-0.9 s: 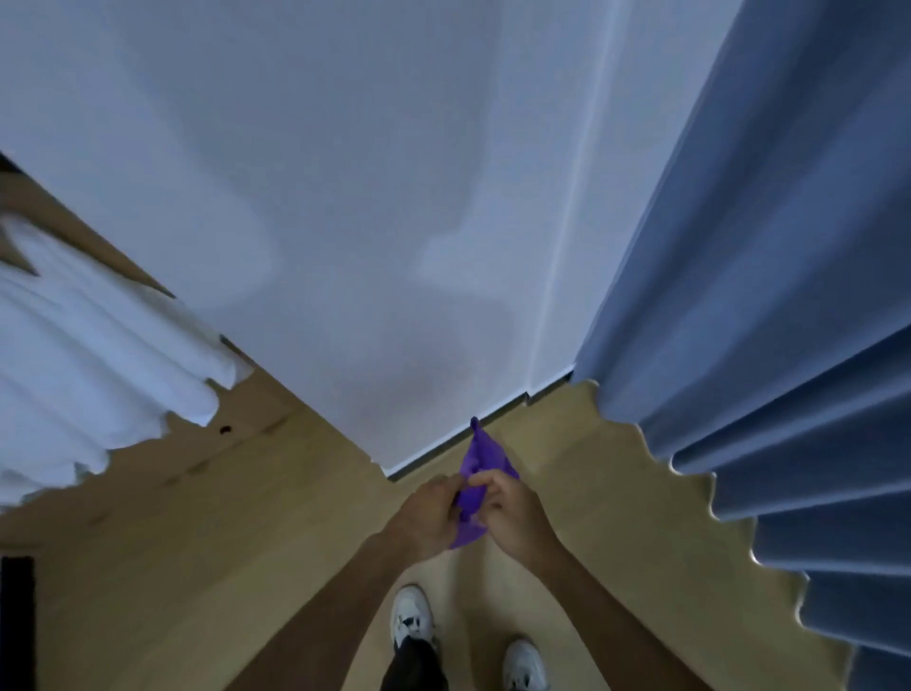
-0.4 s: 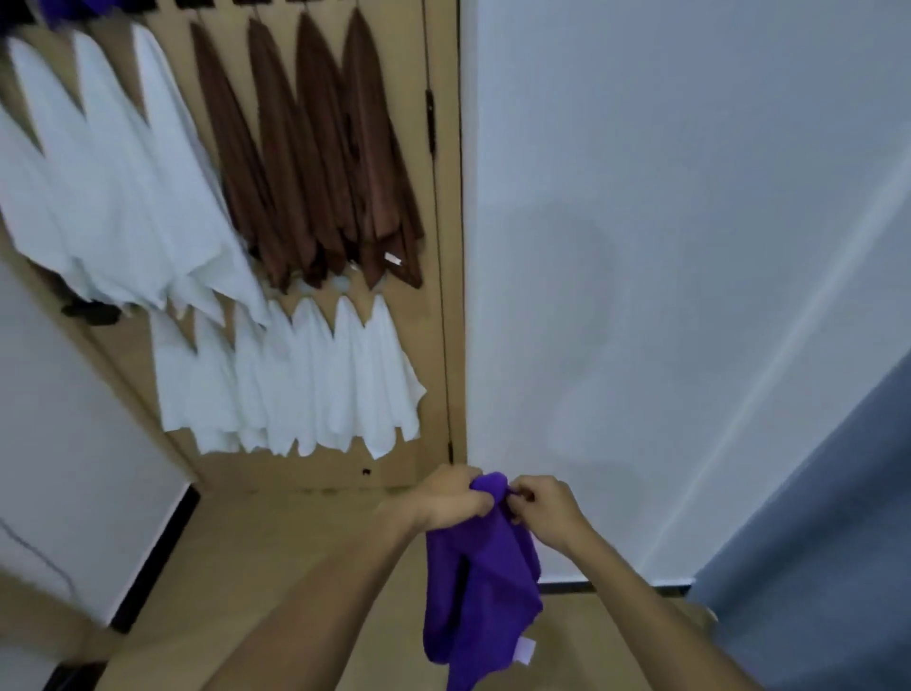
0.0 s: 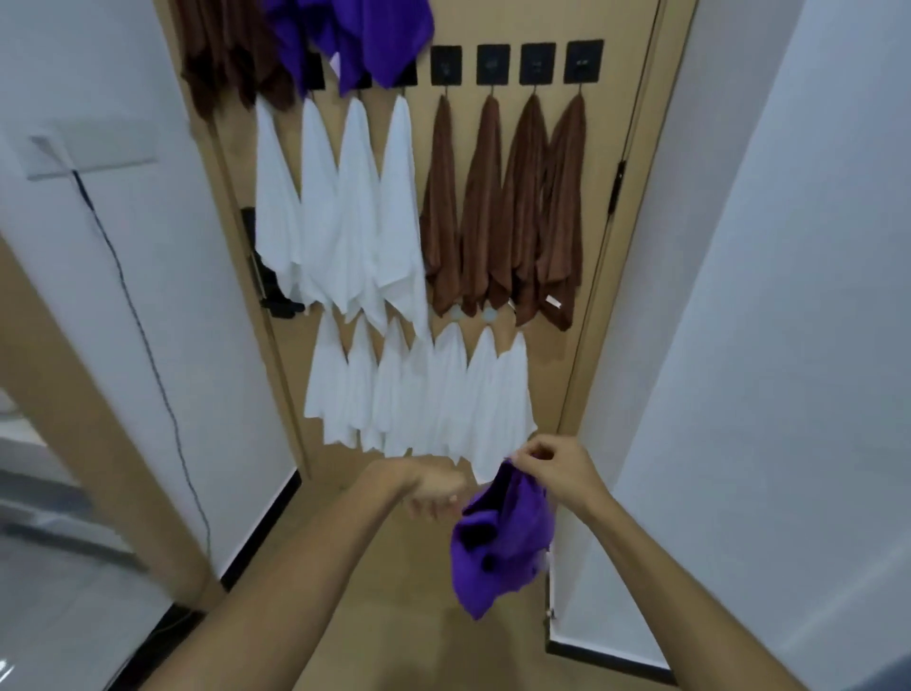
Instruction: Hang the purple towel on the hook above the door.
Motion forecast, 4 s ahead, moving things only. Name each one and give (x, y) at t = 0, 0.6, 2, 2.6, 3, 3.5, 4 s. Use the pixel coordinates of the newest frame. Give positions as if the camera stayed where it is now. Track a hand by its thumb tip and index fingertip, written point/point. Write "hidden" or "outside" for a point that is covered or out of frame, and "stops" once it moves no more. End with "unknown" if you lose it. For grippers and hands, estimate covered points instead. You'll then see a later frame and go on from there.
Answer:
purple towel: (503, 539) (419, 527) (441, 513) (397, 434) (391, 321) (417, 105) (441, 13)
left hand: (462, 500)/(458, 517) (436, 486)/(439, 472) (462, 371)/(464, 385) (414, 317)/(412, 330) (398, 226)/(404, 235) (408, 1)/(404, 5) outside
right hand: (515, 457)/(516, 466) (484, 384)/(461, 368) (474, 380)/(468, 382) (445, 315)/(432, 325) (430, 227)/(429, 241) (449, 13)/(444, 11) outside

